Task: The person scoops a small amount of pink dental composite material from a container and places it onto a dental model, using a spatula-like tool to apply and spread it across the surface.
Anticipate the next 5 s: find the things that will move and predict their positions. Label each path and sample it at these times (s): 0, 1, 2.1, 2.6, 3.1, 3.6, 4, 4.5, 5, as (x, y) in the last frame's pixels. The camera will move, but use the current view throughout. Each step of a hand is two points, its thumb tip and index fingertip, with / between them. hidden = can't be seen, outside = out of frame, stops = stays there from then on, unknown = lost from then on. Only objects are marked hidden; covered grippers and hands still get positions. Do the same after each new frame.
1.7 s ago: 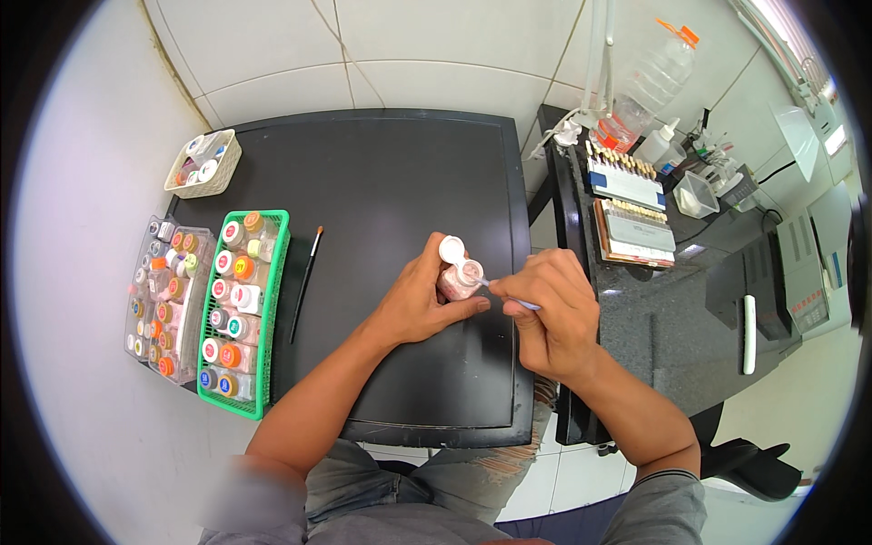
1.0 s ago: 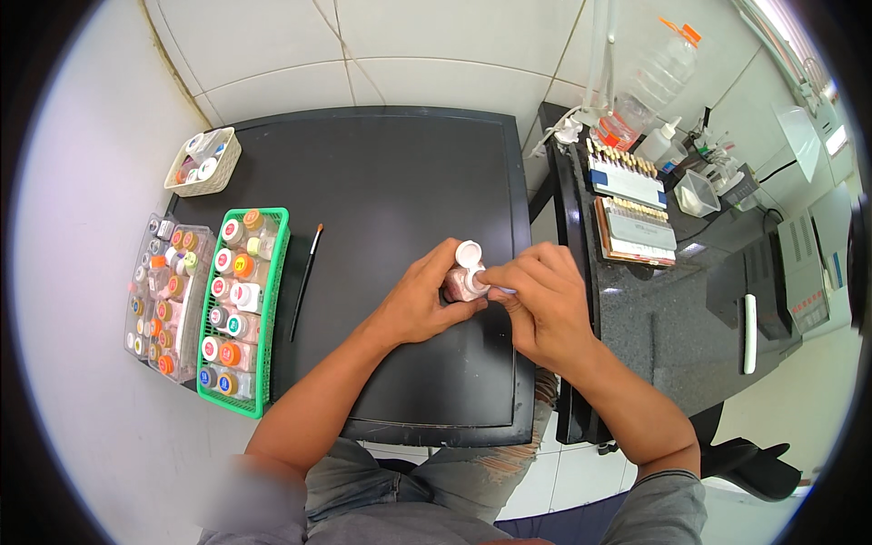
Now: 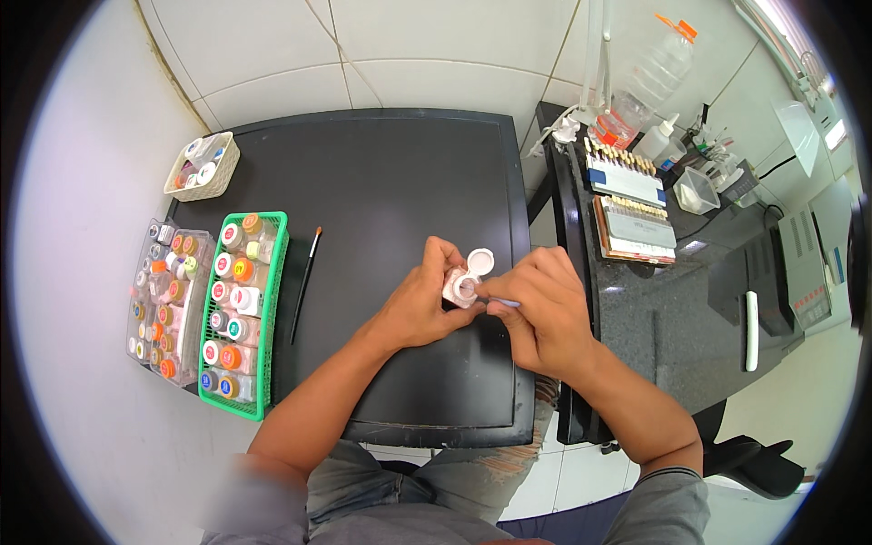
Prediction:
left hand: (481, 308)/(458, 263) (471, 306)/(475, 264) (467, 305)/(460, 262) (463, 303)/(470, 261) (483, 309)/(456, 263) (473, 307)/(458, 264) (466, 306)/(478, 267) (479, 311)/(463, 265) (468, 302)/(467, 259)

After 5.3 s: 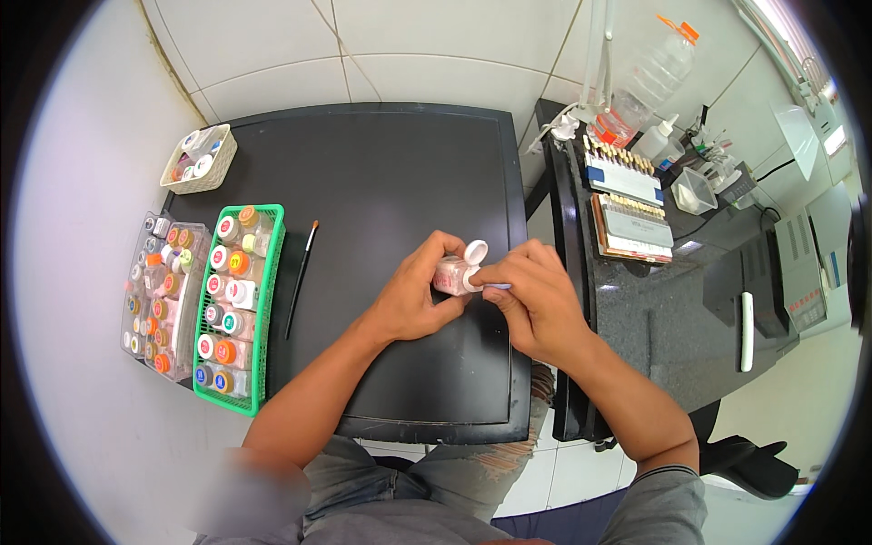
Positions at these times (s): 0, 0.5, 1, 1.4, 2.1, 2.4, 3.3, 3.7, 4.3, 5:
light blue plastic spatula: (488, 283) (507, 275) (507, 271) (507, 269) (502, 267) (496, 284) (498, 284) (498, 286) stops
left hand: (464, 297)/(464, 253) (470, 295)/(462, 249) (472, 298)/(465, 254) (472, 296)/(466, 252) (476, 299)/(465, 249) (482, 315)/(471, 266) (469, 301)/(476, 252) (477, 301)/(463, 260) (462, 298)/(471, 249) (466, 296)/(469, 253)
right hand: (487, 292)/(483, 282) (496, 281)/(493, 269) (497, 278)/(491, 267) (499, 274)/(491, 265) (506, 267)/(495, 264) (492, 288)/(487, 279) (493, 291)/(486, 279) stops

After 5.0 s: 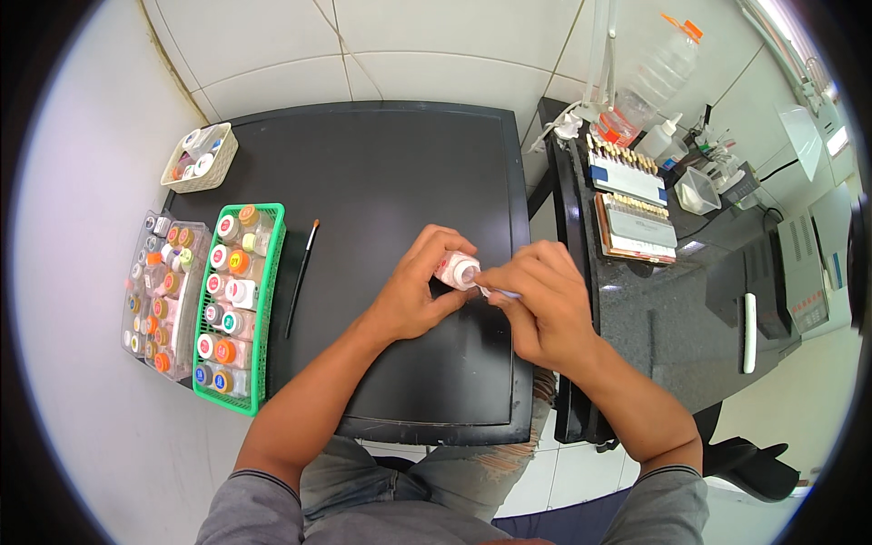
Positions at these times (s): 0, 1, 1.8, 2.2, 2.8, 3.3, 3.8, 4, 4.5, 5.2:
small pink powder bottle with white flip cap: (458, 270) (455, 281) (459, 270) (464, 283) (458, 279) (455, 274) (453, 280) (456, 273) (461, 280) (458, 288)
left hand: (468, 296)/(471, 252) (483, 305)/(459, 254) (473, 295)/(465, 250) (483, 307)/(480, 265) (474, 300)/(474, 263) (468, 295)/(466, 253) (480, 305)/(457, 255) (471, 300)/(464, 248) (471, 302)/(472, 257) (488, 315)/(463, 268)

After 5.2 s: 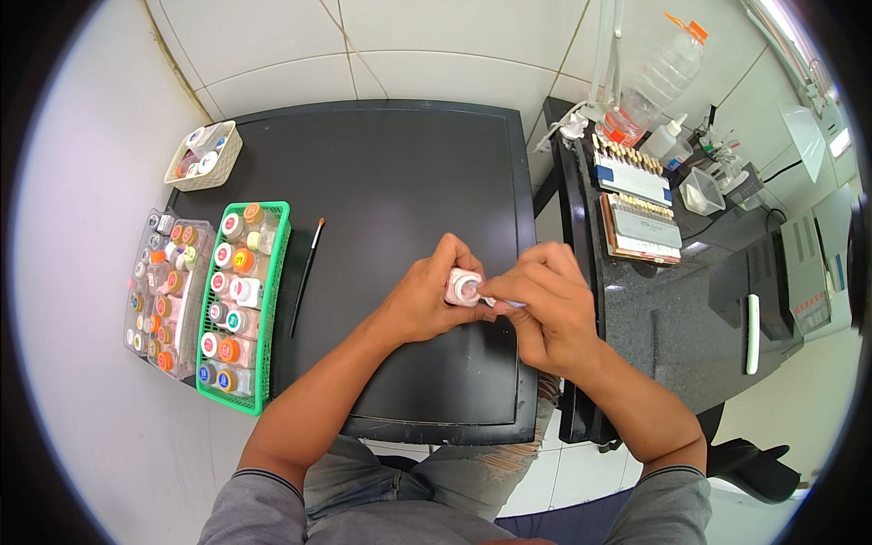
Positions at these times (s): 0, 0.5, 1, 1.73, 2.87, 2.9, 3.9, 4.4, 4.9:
small pink powder bottle with white flip cap: (463, 287) (469, 275) (461, 280) (466, 277) (458, 269) (458, 268) (456, 268) (455, 279) (451, 274)
light blue plastic spatula: (499, 300) (497, 290) (504, 302) (506, 293) (496, 289) (496, 288) (520, 257) (505, 274) (517, 267)
left hand: (494, 315)/(469, 267) (469, 298)/(485, 252) (488, 301)/(470, 255) (471, 296)/(479, 251) (476, 291)/(475, 249) (476, 291)/(475, 249) (483, 290)/(457, 247) (472, 289)/(449, 256) (459, 294)/(459, 242)
right hand: (493, 305)/(484, 291) (498, 295)/(489, 281) (493, 303)/(483, 285) (499, 296)/(488, 285) (499, 308)/(493, 291) (499, 309)/(494, 293) (547, 240)/(526, 247) (511, 263)/(496, 268) (542, 256)/(521, 258)

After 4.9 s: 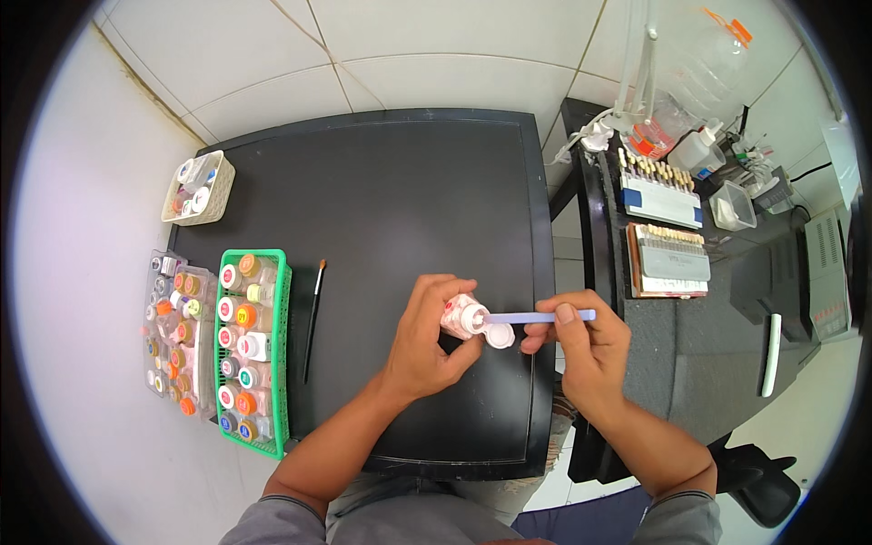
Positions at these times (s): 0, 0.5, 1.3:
light blue plastic spatula: (533, 317) (539, 315) (542, 300)
right hand: (560, 307)/(538, 306) (579, 302)/(553, 304) (575, 284)/(551, 289)

